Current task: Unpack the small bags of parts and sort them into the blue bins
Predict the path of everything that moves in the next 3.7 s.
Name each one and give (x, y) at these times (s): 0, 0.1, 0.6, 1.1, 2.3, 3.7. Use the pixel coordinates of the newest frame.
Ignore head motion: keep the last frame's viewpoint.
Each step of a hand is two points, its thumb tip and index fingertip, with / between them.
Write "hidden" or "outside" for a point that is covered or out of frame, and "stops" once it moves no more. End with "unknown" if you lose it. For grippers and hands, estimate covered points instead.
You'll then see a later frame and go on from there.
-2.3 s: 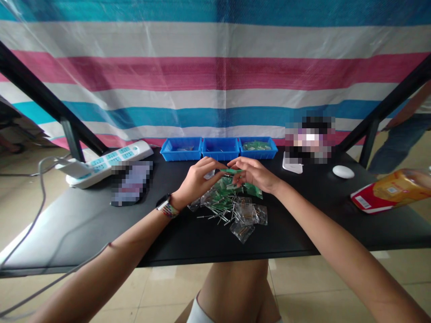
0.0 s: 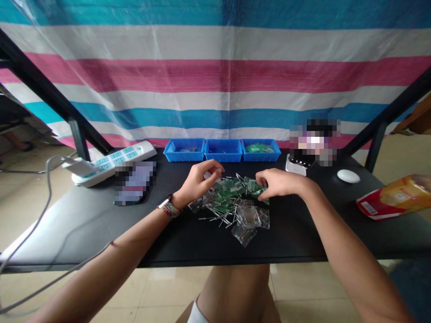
small green parts bag: (257, 188) (257, 189) (234, 182) (228, 176) (257, 146) (253, 146)
left hand: (222, 171)/(223, 174) (223, 171)/(224, 174) (229, 178)/(231, 175) (222, 169)/(223, 165) (221, 167)/(222, 162) (230, 189)/(238, 184)
right hand: (260, 200)/(263, 189) (259, 199)/(266, 189) (233, 169)/(240, 177) (231, 173)/(231, 165) (265, 149)/(268, 146) (256, 178)/(258, 174)

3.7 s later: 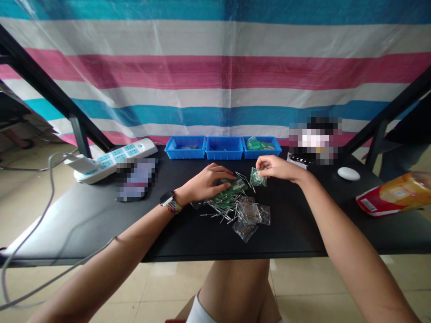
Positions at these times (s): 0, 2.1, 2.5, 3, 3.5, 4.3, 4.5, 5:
small green parts bag: (258, 178) (275, 134) hidden hidden hidden hidden hidden hidden
thin metal pin: hidden (258, 178) (258, 178) (255, 172) (230, 169) stops
left hand: (231, 186)/(239, 181) (222, 161)/(222, 166) (222, 164)/(223, 167) (223, 165)/(223, 169) (227, 170)/(226, 171) (226, 167)/(223, 174) (226, 170)/(223, 173) (226, 166)/(221, 177)
right hand: (257, 175)/(258, 171) (271, 140)/(268, 138) (261, 162)/(260, 162) (256, 175)/(254, 175) (233, 171)/(234, 166) (234, 167)/(237, 170) (234, 165)/(237, 171) (232, 172)/(238, 171)

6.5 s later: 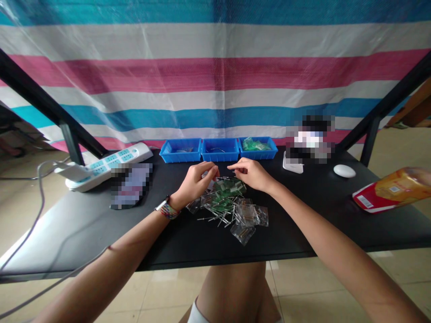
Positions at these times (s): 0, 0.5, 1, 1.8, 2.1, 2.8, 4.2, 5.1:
left hand: (218, 167)/(218, 178) (218, 167)/(218, 178) (221, 170)/(221, 170) (222, 169)/(219, 172) (221, 169)/(219, 173) (214, 162)/(213, 173) (220, 168)/(217, 177) (220, 168)/(217, 177)
right hand: (235, 172)/(227, 172) (235, 169)/(232, 172) (231, 169)/(232, 168) (228, 168)/(231, 171) (227, 170)/(232, 169) (242, 160)/(239, 161) (226, 172)/(232, 170) (228, 171)/(233, 171)

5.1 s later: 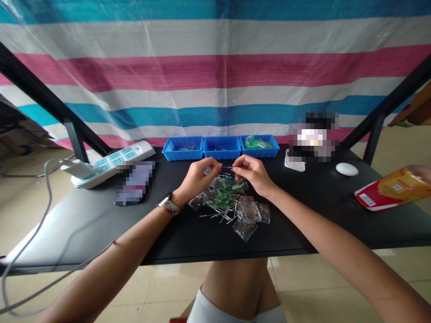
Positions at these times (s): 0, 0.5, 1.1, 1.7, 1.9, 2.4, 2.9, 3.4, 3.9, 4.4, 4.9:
thin metal pin: hidden hidden hidden (236, 169) (232, 170) (228, 169) (227, 167) (227, 167) hidden hidden hidden
thin metal pin: hidden hidden hidden hidden hidden hidden hidden hidden (249, 175) (243, 168) (224, 163)
right hand: (230, 169)/(235, 168) (236, 156)/(233, 148) (237, 173)/(228, 176) (239, 171)/(237, 172) (237, 170)/(235, 172) (227, 169)/(231, 167) (230, 166)/(234, 167) (230, 170)/(235, 168) (242, 157)/(239, 158) (249, 168)/(249, 169) (227, 162)/(230, 160)

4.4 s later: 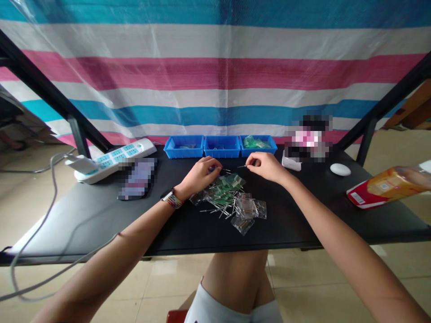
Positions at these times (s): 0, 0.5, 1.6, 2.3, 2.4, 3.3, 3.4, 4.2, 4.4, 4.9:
thin metal pin: (242, 167) (224, 162) (225, 164) (224, 164) (224, 162) hidden hidden hidden hidden hidden
left hand: (221, 168)/(222, 170) (220, 164)/(220, 165) stops
right hand: (247, 167)/(247, 168) (227, 161)/(230, 159) (227, 163)/(232, 164) (228, 166)/(233, 166) (228, 162)/(233, 163) (230, 168)/(230, 170) (229, 166)/(229, 168) (225, 159)/(227, 162) stops

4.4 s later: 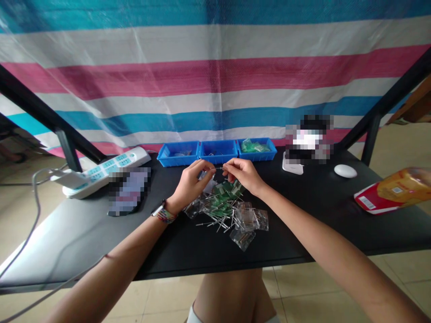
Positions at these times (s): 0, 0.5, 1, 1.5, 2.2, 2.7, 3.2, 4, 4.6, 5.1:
thin metal pin: hidden hidden hidden hidden (227, 171) (219, 170) (219, 167) (220, 168) (224, 154) hidden
left hand: (216, 170)/(214, 173) (216, 170)/(214, 171) (216, 170)/(214, 177) (212, 167)/(214, 173) (213, 169)/(215, 175) (215, 170)/(215, 173) (213, 168)/(211, 175) (215, 170)/(213, 180) (207, 177)/(210, 171) (202, 174)/(207, 168)
right hand: (220, 166)/(224, 170) (222, 165)/(224, 169) (223, 169)/(227, 168) (231, 155)/(229, 150) (230, 172)/(228, 173) (221, 170)/(224, 169) (222, 165)/(225, 170) (223, 169)/(227, 167) (228, 157)/(226, 158) (222, 170)/(218, 172)

